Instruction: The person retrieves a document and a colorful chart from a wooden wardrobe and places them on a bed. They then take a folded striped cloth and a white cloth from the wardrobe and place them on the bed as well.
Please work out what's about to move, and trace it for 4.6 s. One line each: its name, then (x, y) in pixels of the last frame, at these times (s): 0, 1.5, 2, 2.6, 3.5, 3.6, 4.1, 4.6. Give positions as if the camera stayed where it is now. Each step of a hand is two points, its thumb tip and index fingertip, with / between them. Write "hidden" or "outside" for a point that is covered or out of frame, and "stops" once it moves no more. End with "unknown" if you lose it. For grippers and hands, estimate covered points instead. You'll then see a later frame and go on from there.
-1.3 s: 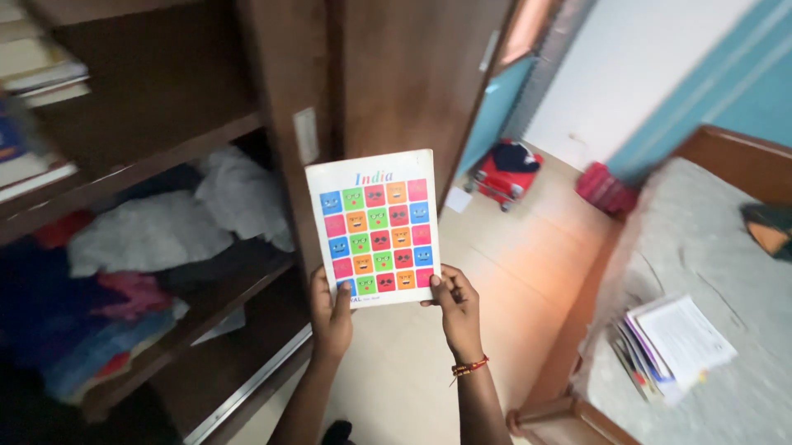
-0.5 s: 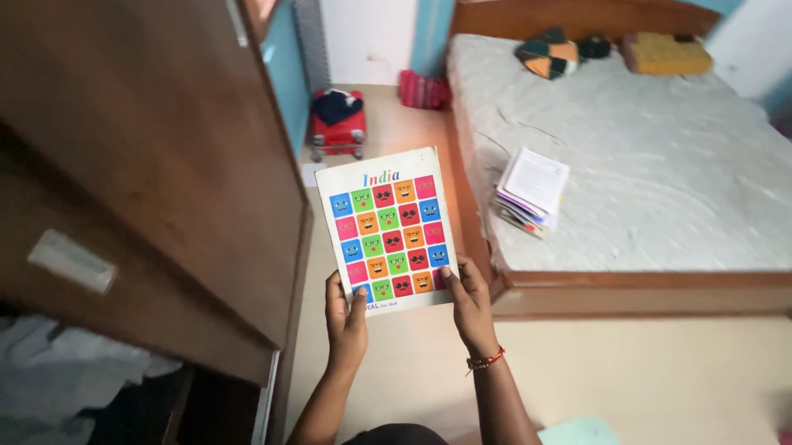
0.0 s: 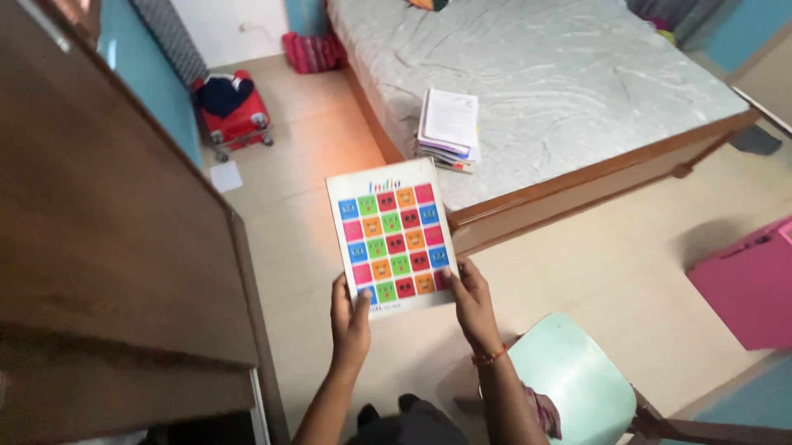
colorful India notebook with emoji grid cover: (392, 239) (480, 171) (462, 150) (462, 137) (481, 105) (479, 112) (472, 115) (478, 112)
left hand: (366, 294)/(359, 274) (457, 199)/(450, 190) (437, 169)/(435, 163) (436, 151)/(435, 144) (461, 119)/(459, 118) (459, 124)/(458, 124) (457, 131)/(454, 124) (465, 127)/(458, 120)
right hand: (445, 271)/(439, 262) (521, 187)/(513, 187) (496, 166)/(490, 167) (492, 149)/(486, 151) (504, 108)/(503, 108) (501, 114)/(500, 115) (494, 132)/(503, 129) (484, 133)/(492, 131)

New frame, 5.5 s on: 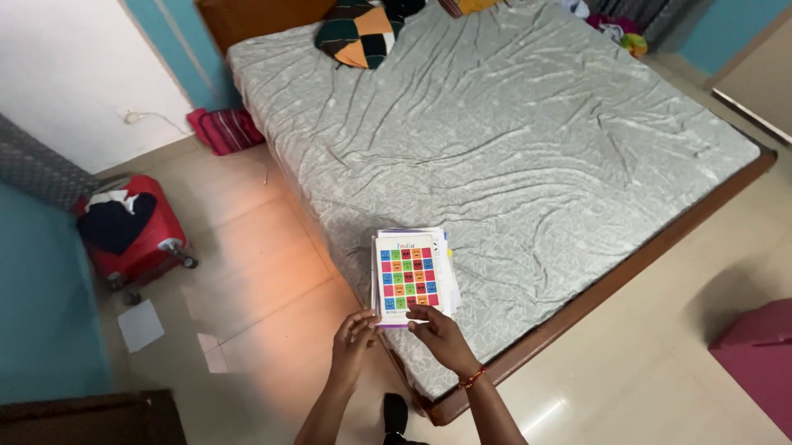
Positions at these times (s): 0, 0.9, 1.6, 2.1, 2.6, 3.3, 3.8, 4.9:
left hand: (370, 325)/(372, 315) outside/(309, 430) outside outside outside outside outside outside
right hand: (413, 326)/(411, 309) outside/(367, 425) outside outside outside outside outside outside

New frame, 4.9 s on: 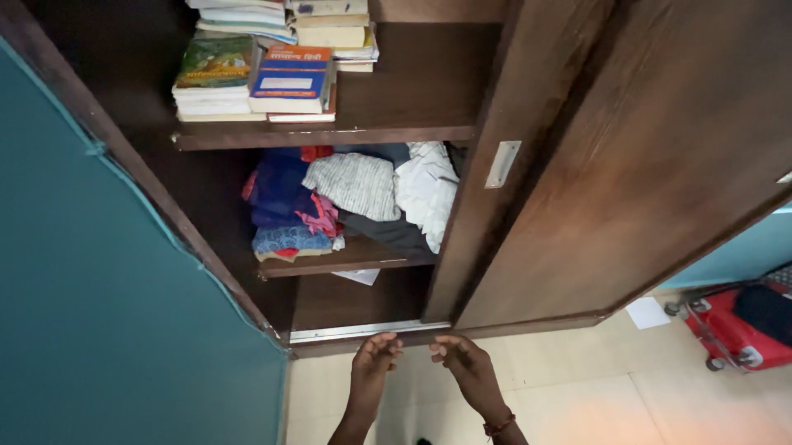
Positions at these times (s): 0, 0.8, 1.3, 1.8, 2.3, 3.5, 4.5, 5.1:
left hand: (390, 347)/(394, 338) (422, 331)/(424, 324) (423, 328)/(425, 321) (403, 323)/(405, 315) (349, 263)/(349, 252) (242, 3)/outside outside outside
right hand: (446, 353)/(438, 340) (477, 325)/(468, 318) (476, 319)/(466, 314) (455, 313)/(447, 304) (386, 240)/(379, 234) outside (266, 3)/outside (262, 1)/outside

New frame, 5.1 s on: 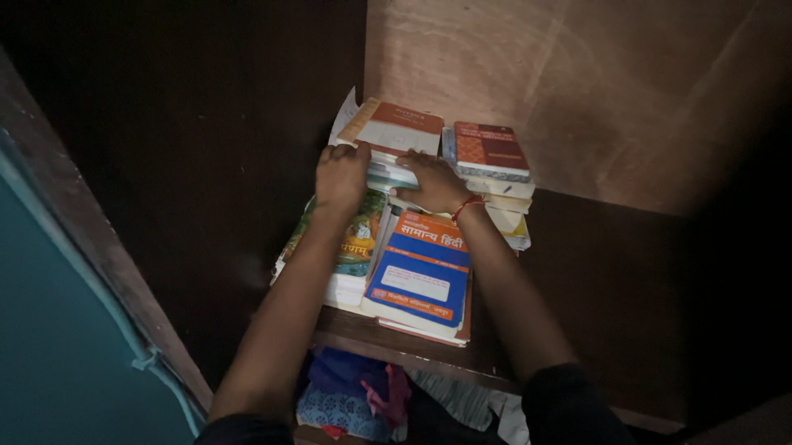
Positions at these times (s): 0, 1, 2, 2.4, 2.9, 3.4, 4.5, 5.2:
white test booklet marked A: (344, 115) (392, 121) (445, 248) (457, 289) (439, 364) outside outside hidden
left hand: (357, 164)/(360, 153) (333, 144)/(333, 148) (374, 232)/(384, 215) (384, 262)/(393, 240) (364, 325)/(376, 295) outside/(385, 419) outside outside
right hand: (396, 194)/(399, 160) (472, 88)/(458, 84) (518, 324)/(518, 307) (526, 361)/(527, 344) outside/(526, 432) outside outside unknown

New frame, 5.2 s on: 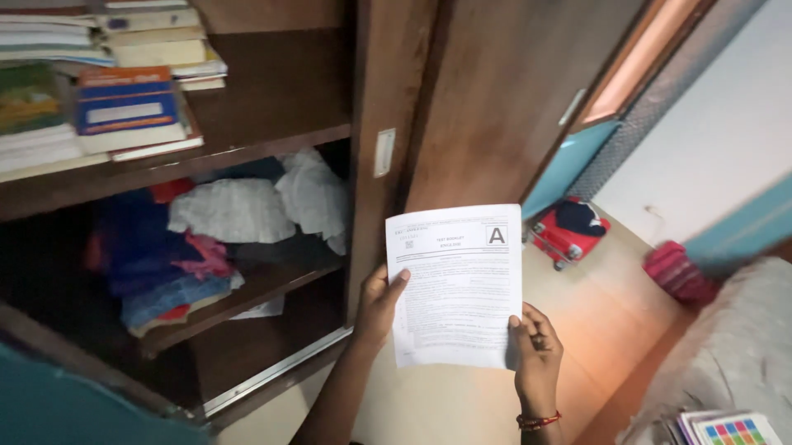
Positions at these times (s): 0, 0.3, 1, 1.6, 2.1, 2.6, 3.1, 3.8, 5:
white test booklet marked A: (454, 287) (492, 298) (560, 347) outside outside outside outside outside outside
left hand: (407, 273)/(413, 261) (460, 292)/(465, 282) (517, 329)/(527, 320) (600, 426)/(609, 422) outside outside (694, 435)/(701, 427) (704, 432)/(718, 416) outside
right hand: (516, 321)/(518, 306) (558, 328)/(562, 312) (620, 409)/(629, 400) outside outside outside outside outside outside

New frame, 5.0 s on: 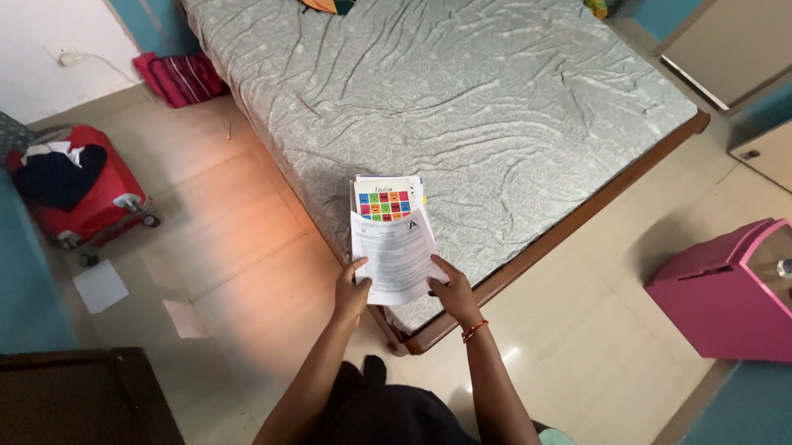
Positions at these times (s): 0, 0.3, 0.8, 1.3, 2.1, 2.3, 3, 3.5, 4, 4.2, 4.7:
white test booklet marked A: (395, 257) (390, 238) (389, 220) (392, 223) (378, 231) stops
left hand: (369, 282)/(366, 260) (376, 262)/(363, 244) (385, 230)/(366, 209) (379, 238)/(369, 224) (385, 252)/(379, 242) (385, 249)/(383, 240) (363, 293)/(362, 278) (297, 384)/(294, 364) outside outside outside
right hand: (429, 279)/(432, 256) (423, 262)/(427, 236) (412, 246)/(418, 220) (406, 248)/(416, 225) (399, 246)/(410, 226) (405, 240)/(410, 219) (413, 277)/(400, 269) (348, 347)/(332, 346) outside outside outside

